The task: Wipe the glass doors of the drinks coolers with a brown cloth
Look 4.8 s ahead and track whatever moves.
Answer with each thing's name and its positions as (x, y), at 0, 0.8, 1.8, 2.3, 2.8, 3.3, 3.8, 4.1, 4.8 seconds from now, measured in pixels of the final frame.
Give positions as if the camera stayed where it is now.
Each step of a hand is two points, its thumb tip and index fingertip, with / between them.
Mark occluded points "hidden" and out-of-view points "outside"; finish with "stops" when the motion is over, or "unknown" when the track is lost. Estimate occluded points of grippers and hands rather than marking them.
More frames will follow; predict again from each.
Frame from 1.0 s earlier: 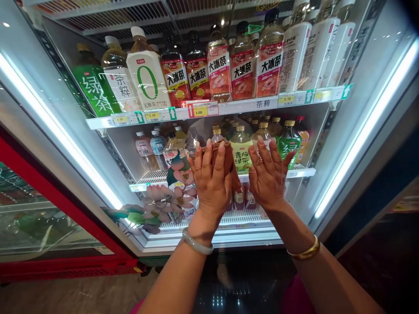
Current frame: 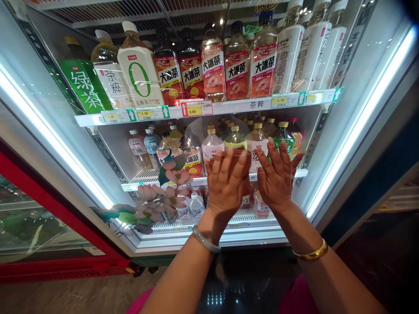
brown cloth: (230, 167) (242, 168) (241, 168) (247, 167) (251, 165) (258, 167) (256, 161) (267, 176) (276, 178)
left hand: (241, 178)/(243, 155) (255, 181)/(257, 159) (254, 181)/(255, 158) (259, 181)/(261, 158) (263, 178)/(263, 153) (266, 179)/(269, 154) (264, 174)/(264, 148) (278, 188)/(281, 165) (283, 190)/(287, 164)
right hand: (259, 168)/(258, 150) (267, 167)/(267, 149) (271, 167)/(278, 146) (277, 166)/(286, 145) (282, 165)/(292, 143) (283, 164)/(294, 144) (283, 165)/(295, 144) (283, 163)/(295, 145) (293, 163)/(305, 142)

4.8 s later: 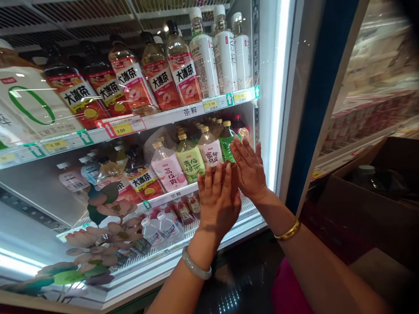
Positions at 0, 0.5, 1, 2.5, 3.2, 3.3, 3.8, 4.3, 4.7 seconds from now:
brown cloth: (223, 181) (235, 169) (251, 153) (256, 162) (253, 180) (251, 184) (247, 181) (239, 181) (226, 183)
left hand: (233, 190)/(226, 167) (246, 180)/(242, 157) (258, 166)/(258, 142) (262, 172)/(262, 151) (262, 189)/(263, 171) (264, 200)/(262, 180) (256, 195)/(260, 178) (247, 193)/(250, 175) (234, 196)/(232, 177)
right hand: (234, 163)/(232, 144) (247, 156)/(243, 138) (267, 152)/(267, 131) (269, 157)/(270, 138) (264, 163)/(264, 146) (266, 163)/(264, 147) (265, 164)/(263, 146) (257, 169)/(256, 151) (242, 181)/(234, 166)

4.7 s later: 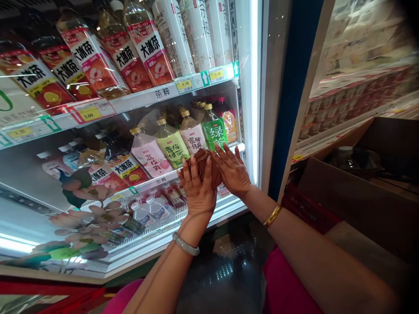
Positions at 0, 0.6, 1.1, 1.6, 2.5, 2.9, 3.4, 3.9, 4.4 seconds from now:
brown cloth: (204, 167) (206, 180) (205, 182) (196, 180) (185, 186) (187, 189) (174, 191) (162, 198) (155, 200)
left hand: (213, 180)/(208, 162) (210, 184)/(212, 171) (209, 186)/(210, 174) (200, 188)/(200, 174) (189, 193)/(185, 181) (188, 198)/(190, 184) (178, 200)/(173, 187) (162, 206)/(159, 193) (160, 208)/(152, 195)
right hand: (219, 166)/(209, 151) (216, 167)/(211, 150) (216, 167)/(211, 152) (216, 168)/(211, 153) (200, 175)/(192, 160) (199, 175)/(191, 161) (188, 182)/(175, 170) (178, 186)/(171, 168) (175, 186)/(171, 167)

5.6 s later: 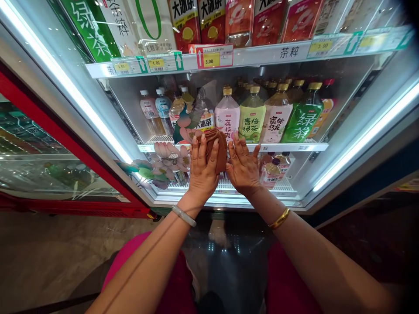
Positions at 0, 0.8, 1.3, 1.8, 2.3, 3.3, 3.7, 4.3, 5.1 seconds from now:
brown cloth: (213, 149) (197, 161) (198, 166) (210, 170) (220, 163) (254, 162) (265, 161) (279, 169) (310, 161)
left hand: (219, 164)/(218, 144) (195, 171)/(199, 156) (199, 175)/(201, 161) (212, 179)/(217, 167) (223, 175)/(224, 161) (256, 175)/(265, 160) (266, 175)/(275, 159) (272, 178)/(288, 162) (301, 177)/(324, 158)
right hand: (228, 163)/(231, 141) (219, 160)/(221, 139) (209, 171)/(206, 152) (222, 170)/(220, 151) (236, 167)/(236, 149) (269, 165)/(276, 146) (279, 165)/(289, 145) (292, 162)/(301, 141) (323, 152)/(337, 128)

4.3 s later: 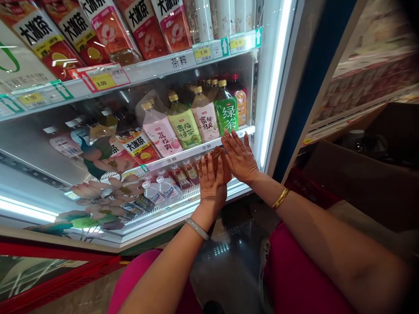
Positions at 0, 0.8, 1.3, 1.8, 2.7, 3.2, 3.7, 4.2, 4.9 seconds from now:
brown cloth: (218, 165) (237, 149) (254, 140) (267, 136) (270, 142) (279, 133) (280, 125) (275, 116) (267, 94)
left hand: (219, 173)/(219, 157) (240, 164)/(242, 145) (255, 155)/(262, 136) (266, 148)/(275, 128) (265, 163)/(278, 129) (262, 147)/(257, 120) (269, 147)/(265, 118) (262, 138)/(257, 108) (263, 120)/(258, 84)
right hand: (226, 155)/(221, 136) (243, 139)/(242, 118) (263, 131)/(266, 110) (278, 127)/(281, 107) (257, 148)/(275, 127) (278, 134)/(292, 112) (269, 124)/(291, 103) (264, 118)/(283, 94) (256, 108)/(260, 78)

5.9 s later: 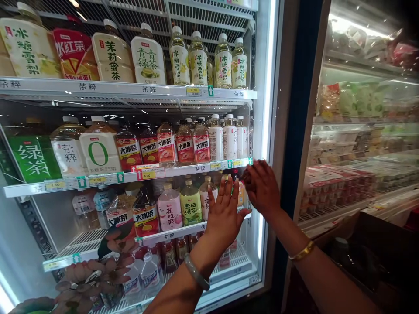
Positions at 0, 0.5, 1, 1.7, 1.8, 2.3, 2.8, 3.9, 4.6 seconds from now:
brown cloth: (253, 178) (260, 159) (256, 143) (242, 154) (237, 148) (235, 151) (237, 146) (250, 142) (218, 154)
left hand: (246, 208)/(238, 183) (254, 185)/(245, 158) (245, 166)/(240, 139) (226, 164)/(228, 141) (225, 164)/(227, 141) (225, 164)/(224, 140) (225, 165)/(224, 140) (224, 165)/(224, 142) (182, 159)/(179, 134)
right hand: (247, 186)/(249, 169) (253, 167)/(252, 151) (250, 153)/(251, 134) (239, 167)/(239, 148) (237, 160)/(234, 142) (232, 164)/(232, 143) (234, 156)/(234, 137) (242, 151)/(245, 134) (206, 158)/(199, 142)

